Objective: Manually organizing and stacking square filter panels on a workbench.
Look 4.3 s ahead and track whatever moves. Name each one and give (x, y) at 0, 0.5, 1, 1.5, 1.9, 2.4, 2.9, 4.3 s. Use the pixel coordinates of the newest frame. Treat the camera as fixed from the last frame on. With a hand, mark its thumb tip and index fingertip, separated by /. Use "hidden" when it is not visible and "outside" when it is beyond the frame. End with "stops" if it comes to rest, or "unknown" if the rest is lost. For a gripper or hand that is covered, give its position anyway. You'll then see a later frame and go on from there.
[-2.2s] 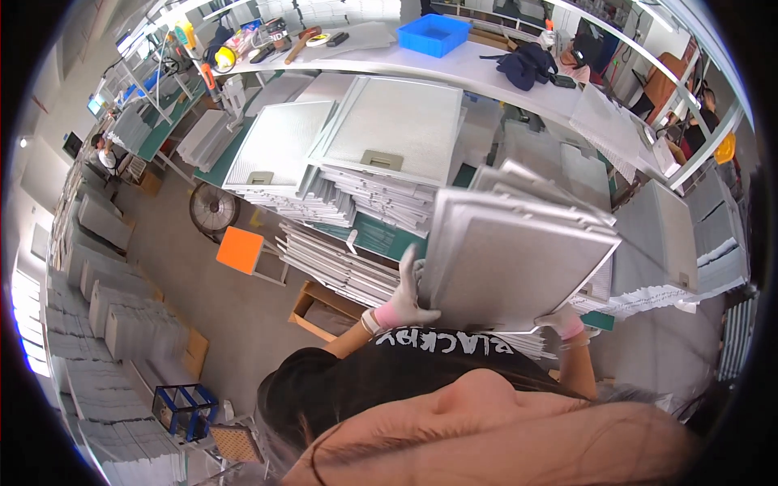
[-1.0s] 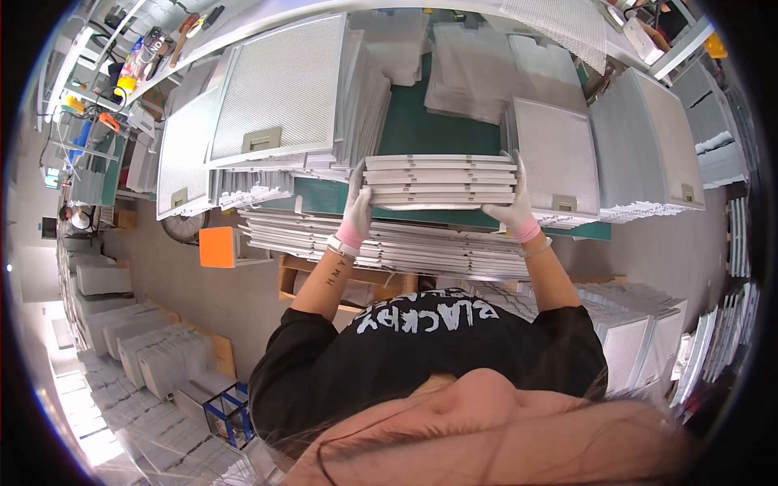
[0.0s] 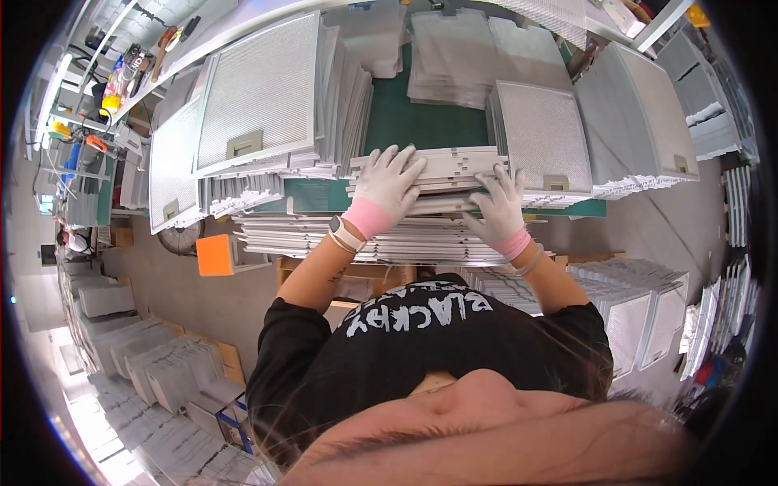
left hand: (415, 188)/(421, 159) (414, 189)/(421, 160) (414, 187)/(421, 159) (415, 189)/(426, 170) (413, 195)/(431, 170) (399, 202)/(425, 162) (379, 213)/(364, 161) (374, 200)/(391, 183)
right hand: (471, 212)/(473, 196) (471, 212)/(466, 187) (467, 221)/(467, 191) (468, 211)/(469, 178) (471, 208)/(502, 167) (472, 202)/(512, 145) (477, 203)/(482, 161) (465, 194)/(493, 146)

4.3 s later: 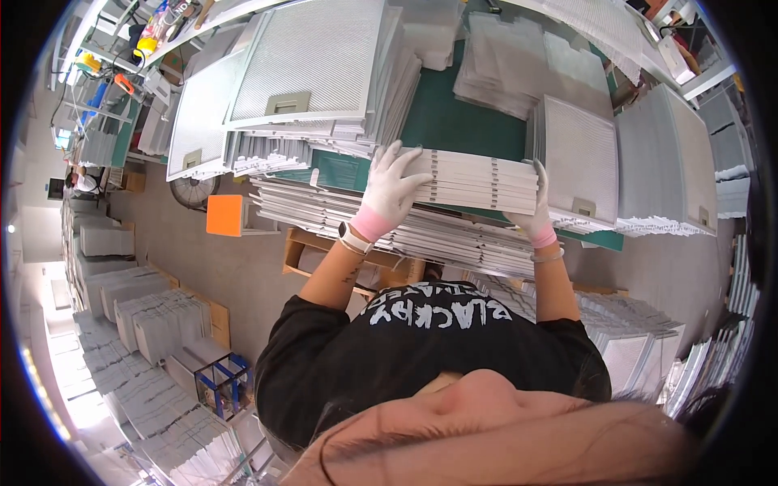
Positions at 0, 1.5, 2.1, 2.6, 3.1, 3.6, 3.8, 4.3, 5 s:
bunch of square metal mesh filter panels: (468, 181) (459, 181) (468, 178) (464, 172) (458, 212) (449, 214) (449, 214) (520, 180) (601, 149)
left hand: (409, 187)/(430, 173) (428, 219)/(436, 201) (424, 212)/(428, 203) (409, 194)/(412, 164) (394, 201)/(397, 177) (391, 256)/(401, 242) (394, 258)/(401, 242) (450, 199)/(452, 173) (547, 144)/(542, 130)
right hand: (497, 200)/(535, 158) (505, 200)/(535, 158) (506, 200)/(535, 159) (505, 198)/(499, 184) (513, 209)/(513, 183) (492, 239)/(502, 215) (495, 256)/(503, 228) (564, 222)/(571, 199) (630, 201)/(625, 201)

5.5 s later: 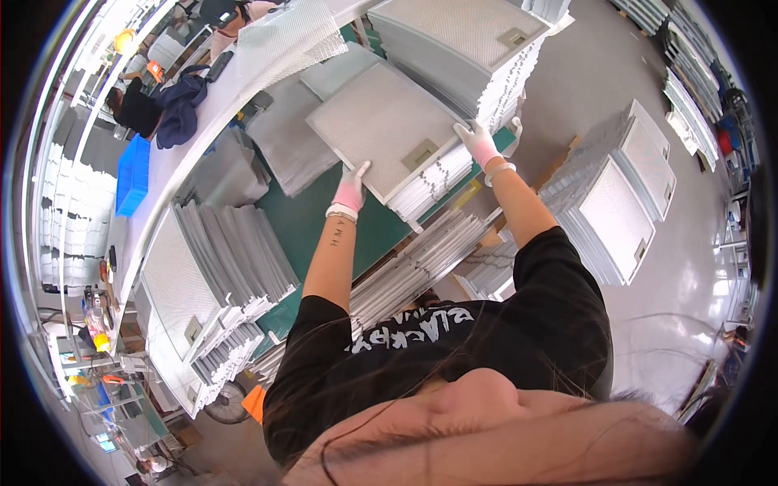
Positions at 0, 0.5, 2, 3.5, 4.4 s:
bunch of square metal mesh filter panels: (180, 279) (180, 279) (185, 278) (308, 274) (321, 278)
left hand: (369, 162)/(351, 153) (363, 153)/(342, 144) (185, 320)/(186, 309) (280, 322)/(261, 302) (308, 312)/(299, 297)
right hand: (455, 124)/(462, 120) (459, 125)/(467, 119) (209, 252)/(213, 246) (353, 249)/(336, 197) (365, 256)/(346, 207)

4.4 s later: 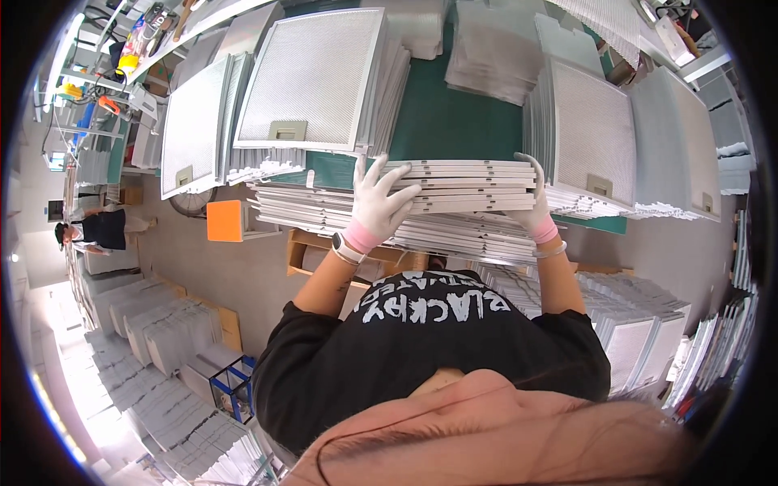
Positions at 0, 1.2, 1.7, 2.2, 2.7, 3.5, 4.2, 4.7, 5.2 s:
bunch of square metal mesh filter panels: (456, 187) (458, 186) (462, 183) (462, 196) (458, 176) (451, 214) (481, 213) (598, 123) (596, 107)
left hand: (409, 201)/(418, 183) (400, 200)/(399, 172) (414, 197)/(424, 169) (403, 231)/(381, 173) (413, 209)/(381, 150) (399, 223)/(386, 194) (423, 244)/(416, 207) (557, 117)/(550, 118) (564, 108)/(550, 98)
right hand: (490, 202)/(522, 155) (487, 199)/(530, 161) (493, 207)/(507, 183) (495, 214)/(554, 172) (502, 197)/(536, 142) (510, 227)/(500, 199) (516, 283)/(530, 240) (639, 169)/(632, 159) (634, 151)/(641, 142)

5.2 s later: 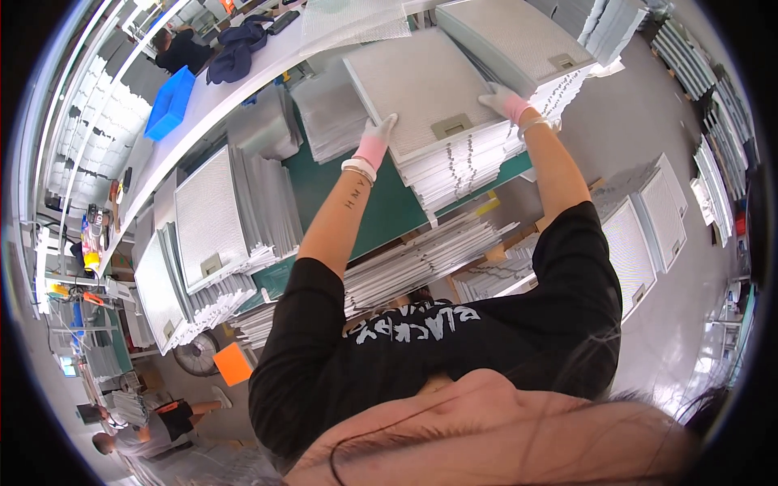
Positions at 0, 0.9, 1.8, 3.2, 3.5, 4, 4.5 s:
bunch of square metal mesh filter panels: (209, 219) (209, 219) (225, 208) (260, 213) (333, 223) (318, 247) (314, 249)
left hand: (391, 115)/(382, 117) (195, 251)/(182, 251) (202, 213)/(194, 224) (237, 269)/(217, 243) (317, 286)/(307, 264) (309, 298)/(262, 261) (292, 280)/(291, 265)
right hand: (476, 93)/(483, 79) (277, 223)/(279, 200) (256, 208)/(266, 196) (338, 226)/(323, 209) (391, 231)/(380, 215) (377, 237)/(362, 180) (370, 247)/(352, 186)

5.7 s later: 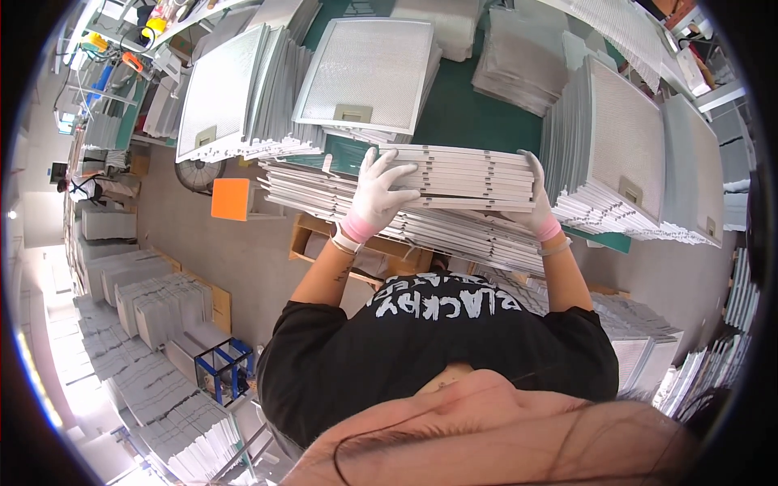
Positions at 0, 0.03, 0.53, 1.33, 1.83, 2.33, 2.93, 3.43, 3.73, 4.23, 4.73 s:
bunch of square metal mesh filter panels: (457, 179) (457, 179) (458, 176) (470, 172) (485, 176) (480, 173) (478, 176) (479, 177) (475, 169) (482, 174) (433, 233)
left hand: (403, 197)/(418, 193) (402, 198)/(417, 193) (417, 191)/(421, 165) (427, 195)/(401, 136) (433, 208)/(412, 131) (413, 169)/(419, 133) (416, 171)/(431, 147) (422, 198)/(406, 129) (430, 196)/(402, 129) (424, 198)/(423, 148) (378, 210)/(393, 206)
right hand: (494, 210)/(526, 152) (494, 210)/(526, 152) (496, 195)/(508, 158) (504, 194)/(536, 156) (516, 212)/(558, 163) (526, 209)/(562, 163) (522, 209)/(555, 170) (517, 208)/(548, 167) (508, 195)/(512, 174) (531, 211)/(530, 189) (492, 207)/(483, 205)

